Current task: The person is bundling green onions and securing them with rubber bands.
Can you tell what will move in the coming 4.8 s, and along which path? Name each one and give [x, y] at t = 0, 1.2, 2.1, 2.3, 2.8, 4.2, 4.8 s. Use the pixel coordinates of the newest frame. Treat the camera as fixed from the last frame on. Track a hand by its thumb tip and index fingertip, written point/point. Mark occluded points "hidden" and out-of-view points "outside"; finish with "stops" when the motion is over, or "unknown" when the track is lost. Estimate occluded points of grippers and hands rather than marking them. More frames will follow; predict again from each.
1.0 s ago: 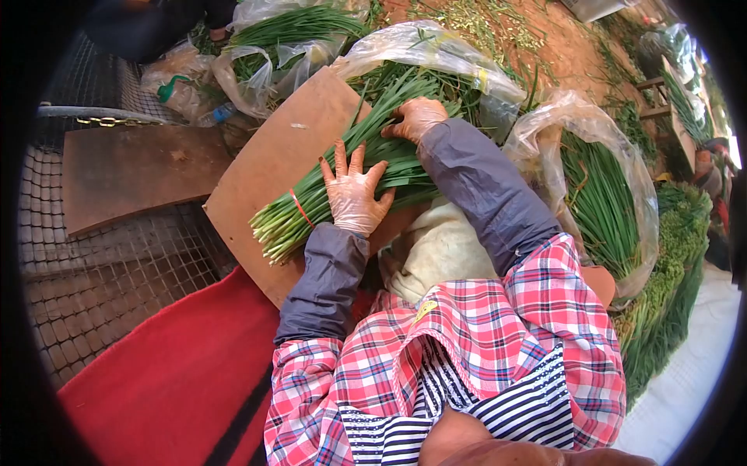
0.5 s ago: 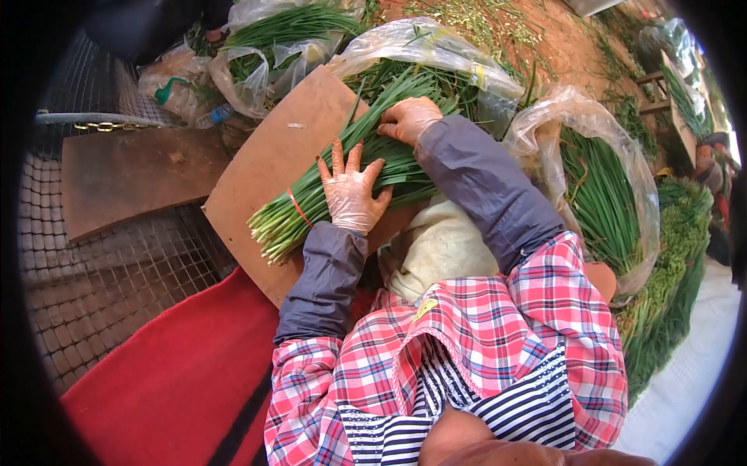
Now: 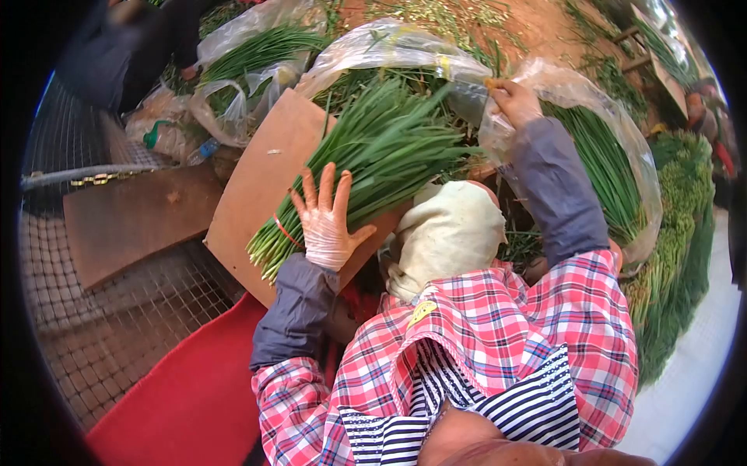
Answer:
green onion bundle with red rubber band: [356, 172] [331, 200] [413, 189] [432, 188] [433, 185] [438, 184] [441, 187]
left hand: [366, 229]/[344, 171] [335, 231]/[322, 208] [397, 228]/[391, 196] [415, 224]/[413, 195] [418, 221]/[416, 192] [411, 233]/[413, 199] [415, 233]/[417, 197]
right hand: [491, 97]/[490, 81] [342, 175]/[347, 154] [463, 186]/[484, 127] [478, 173]/[484, 133] [479, 157]/[481, 145] [502, 135]/[498, 104] [518, 152]/[512, 128]

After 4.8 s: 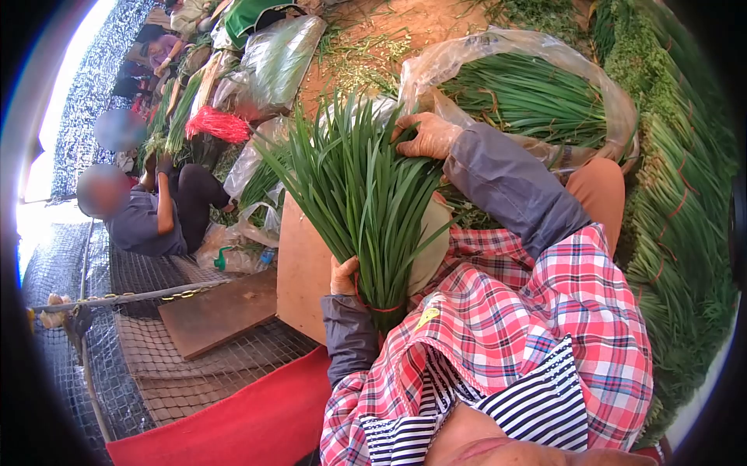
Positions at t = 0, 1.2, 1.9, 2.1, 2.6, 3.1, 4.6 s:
green onion bundle with red rubber band: [369, 216] [378, 218] [400, 200] [391, 205] [262, 311] [286, 257] [664, 223]
left hand: [358, 259]/[358, 232] [371, 256]/[362, 230] [390, 239]/[368, 217] [381, 248]/[366, 225] [256, 327]/[254, 309] [269, 281]/[271, 257] [419, 148]/[423, 134]
right hand: [398, 152]/[393, 135] [384, 103]/[381, 97] [389, 101]/[380, 103] [413, 57]/[405, 50] [442, 145]/[440, 129] [378, 162]/[365, 130] [662, 236]/[654, 235]

